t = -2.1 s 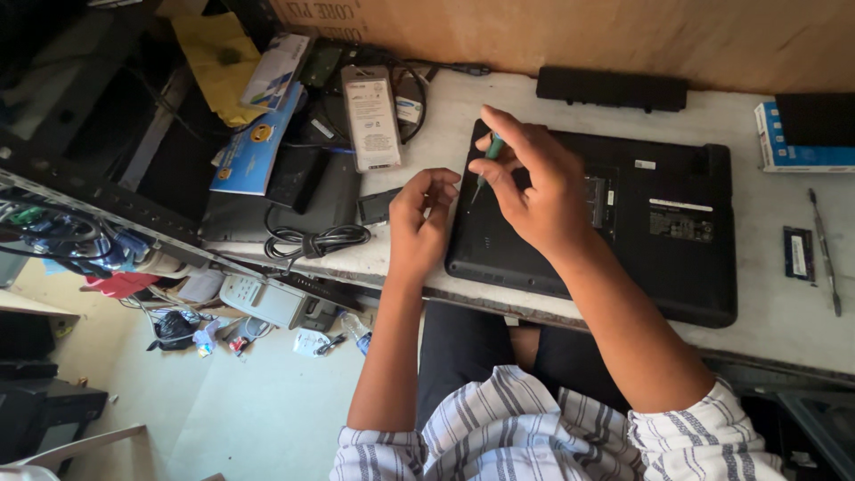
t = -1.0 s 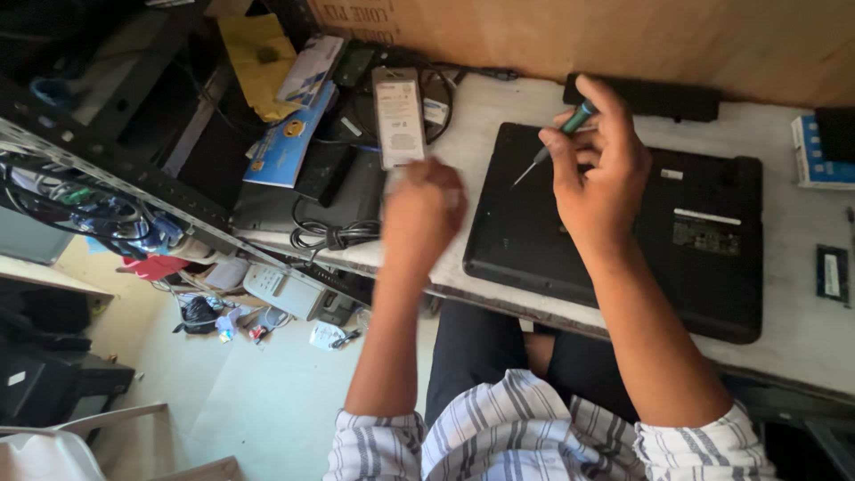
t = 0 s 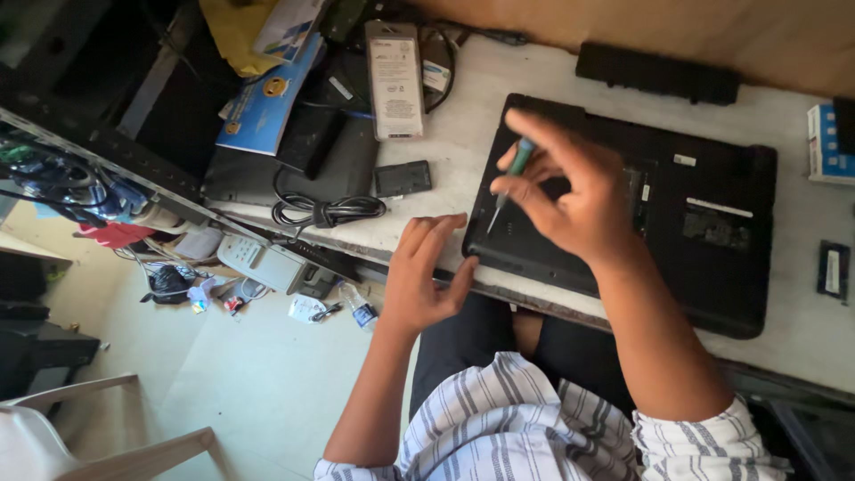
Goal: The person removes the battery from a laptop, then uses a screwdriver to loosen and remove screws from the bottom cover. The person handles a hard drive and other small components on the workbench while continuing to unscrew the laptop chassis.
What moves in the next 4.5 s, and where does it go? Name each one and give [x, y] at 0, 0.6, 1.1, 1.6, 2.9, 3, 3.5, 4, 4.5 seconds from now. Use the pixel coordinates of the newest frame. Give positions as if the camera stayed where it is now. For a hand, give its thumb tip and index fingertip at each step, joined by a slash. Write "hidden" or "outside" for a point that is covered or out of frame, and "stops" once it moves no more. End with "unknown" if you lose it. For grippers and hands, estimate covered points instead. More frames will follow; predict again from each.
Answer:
green-handled precision screwdriver: [509, 180] [496, 195] [483, 211] [487, 201] [485, 205] [482, 198] [480, 204] [503, 186] [505, 187]
left hand: [470, 265]/[461, 219] [470, 270]/[470, 226] [460, 237]/[475, 219] [496, 220]/[478, 201] [495, 226]/[474, 209] [487, 226]/[483, 202] [485, 226]/[461, 201] [452, 249]/[465, 225] [459, 254]/[470, 227]
right hand: [496, 179]/[514, 113] [478, 203]/[490, 146] [471, 219]/[468, 176] [485, 216]/[479, 176] [472, 229]/[466, 178] [475, 205]/[464, 170] [469, 228]/[465, 177] [490, 186]/[495, 136] [493, 189]/[499, 137]

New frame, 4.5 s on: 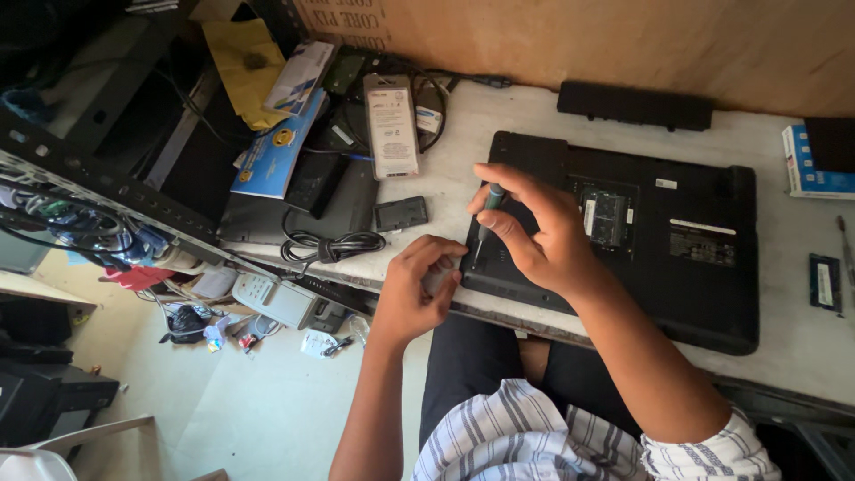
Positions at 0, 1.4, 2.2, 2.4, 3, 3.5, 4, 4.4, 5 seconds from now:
green-handled precision screwdriver: [488, 214] [554, 162] [516, 72] [517, 74] [507, 84] [516, 86] [509, 85] [505, 89] [509, 81]
left hand: [454, 279]/[463, 252] [415, 220]/[438, 185] [467, 101]/[488, 103] [466, 105]/[487, 109] [467, 104]/[490, 107] [470, 104]/[494, 108] [474, 105]/[494, 113] [497, 104]/[512, 102] [508, 114]/[500, 97]
right hand: [477, 216]/[479, 169] [563, 148]/[604, 101] [509, 66]/[517, 2] [508, 72]/[515, 15] [493, 77]/[506, 33] [496, 83]/[512, 33] [488, 83]/[501, 37] [492, 88]/[487, 44] [509, 87]/[501, 43]

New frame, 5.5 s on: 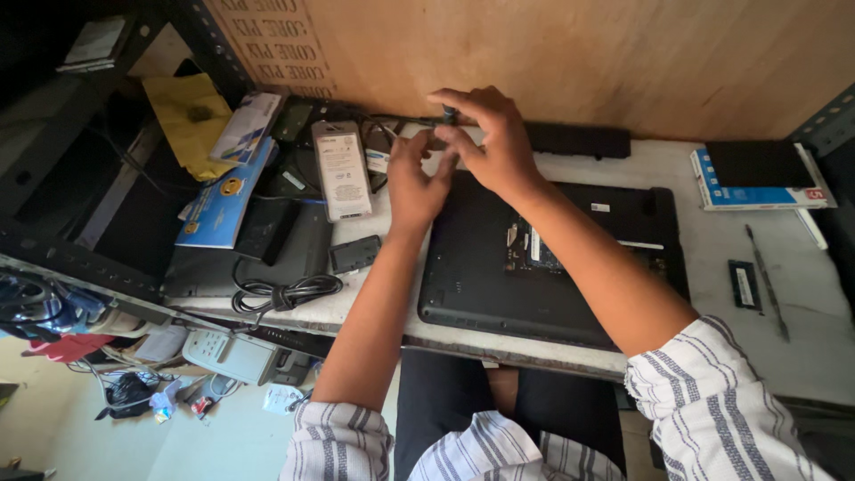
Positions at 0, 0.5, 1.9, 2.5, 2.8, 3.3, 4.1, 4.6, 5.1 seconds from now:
green-handled precision screwdriver: [450, 128] [451, 129] [458, 136] [462, 125] [463, 121] [496, 102] [532, 154] [528, 162] [524, 164]
left hand: [451, 152]/[443, 137] [451, 150]/[447, 133] [417, 155]/[420, 138] [440, 183]/[436, 174] [430, 186]/[427, 183] [357, 247]/[344, 244] [480, 175]/[487, 172] [482, 177]/[489, 174] [511, 187]/[521, 177]
right hand: [440, 134]/[433, 99] [445, 128]/[435, 91] [451, 126]/[449, 79] [460, 115]/[466, 62] [465, 107]/[474, 54] [497, 86]/[508, 45] [529, 152]/[535, 100] [509, 164]/[525, 122] [520, 160]/[516, 128]

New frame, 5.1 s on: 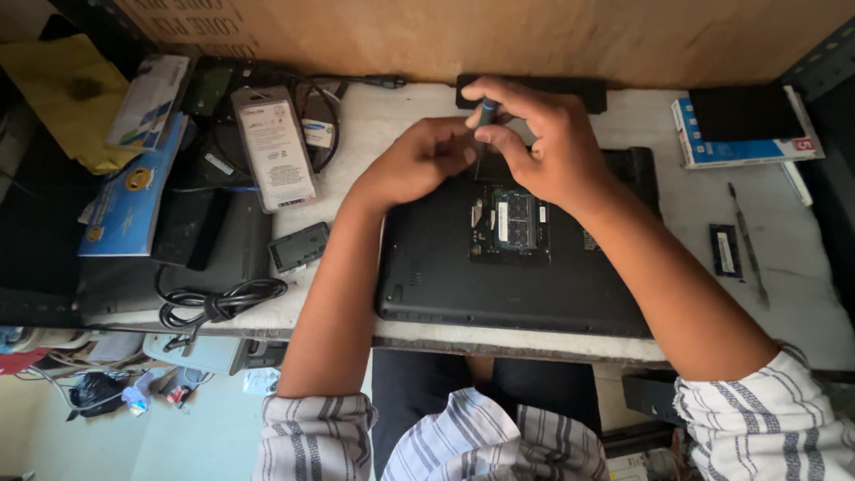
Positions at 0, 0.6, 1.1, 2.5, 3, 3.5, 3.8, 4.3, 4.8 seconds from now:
left hand: [471, 158]/[484, 145] [487, 167]/[487, 155] [481, 162]/[487, 140] [479, 160]/[488, 144] [487, 160]/[486, 145] [491, 173]/[484, 140] [448, 148]/[474, 119] [439, 165]/[461, 155] [438, 165]/[459, 154]
right hand: [475, 130]/[467, 90] [474, 138]/[462, 99] [467, 138]/[460, 98] [472, 130]/[460, 90] [471, 146]/[457, 97] [471, 147]/[458, 96] [500, 116]/[491, 55] [491, 123]/[478, 67] [481, 131]/[465, 85]

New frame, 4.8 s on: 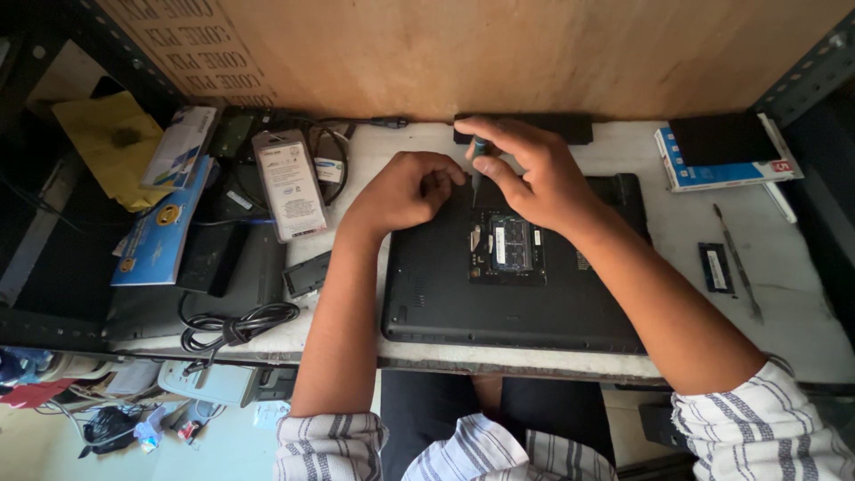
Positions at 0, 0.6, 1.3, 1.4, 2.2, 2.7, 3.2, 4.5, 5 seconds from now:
green-handled precision screwdriver: [478, 164] [482, 160] [497, 149] [500, 146] [606, 137] [581, 196] [593, 197] [585, 191] [627, 154]
left hand: [439, 192]/[458, 183] [451, 211]/[469, 193] [471, 212]/[472, 201] [465, 207]/[468, 197] [364, 224]/[354, 217] [533, 227]/[562, 204] [521, 237]/[549, 220] [516, 235]/[542, 215] [504, 210]/[522, 179]
right hand: [475, 161]/[459, 122] [481, 154]/[465, 111] [495, 143]/[494, 92] [503, 140]/[506, 85] [608, 126]/[632, 78] [574, 197]/[579, 157] [586, 190]/[594, 157] [589, 187]/[581, 148] [640, 135]/[654, 102]

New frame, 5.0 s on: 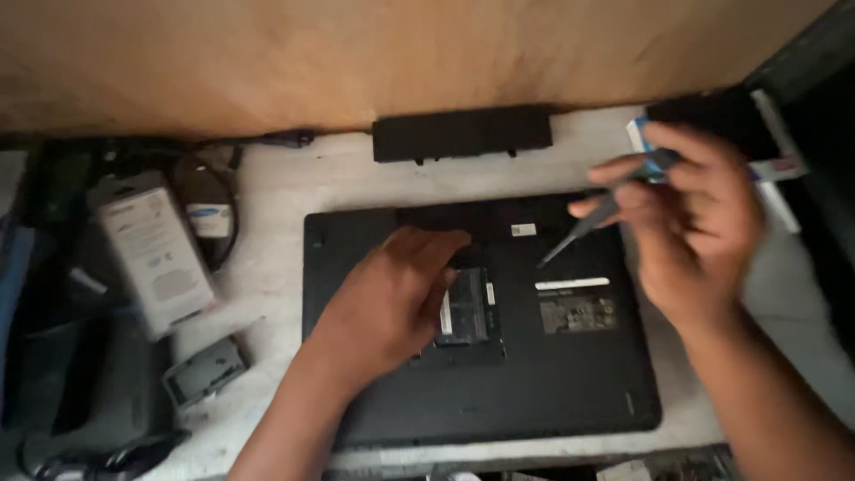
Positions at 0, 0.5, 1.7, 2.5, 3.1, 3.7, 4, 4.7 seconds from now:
green-handled precision screwdriver: [608, 207] [638, 220] [725, 136] [718, 151] [692, 150] [634, 184] [639, 175] [639, 174]
left hand: [440, 283]/[460, 236] [428, 272]/[448, 215] [471, 272]/[481, 227] [473, 291]/[478, 243] [467, 286]/[474, 243] [437, 268]/[448, 234] [306, 218]/[294, 209] [308, 201]/[299, 207]
right hand: [627, 179]/[648, 124] [658, 215]/[644, 193] [712, 120]/[763, 73] [692, 154]/[752, 78] [683, 171]/[685, 114] [635, 200]/[629, 171] [636, 191]/[627, 186] [618, 184]/[626, 199]

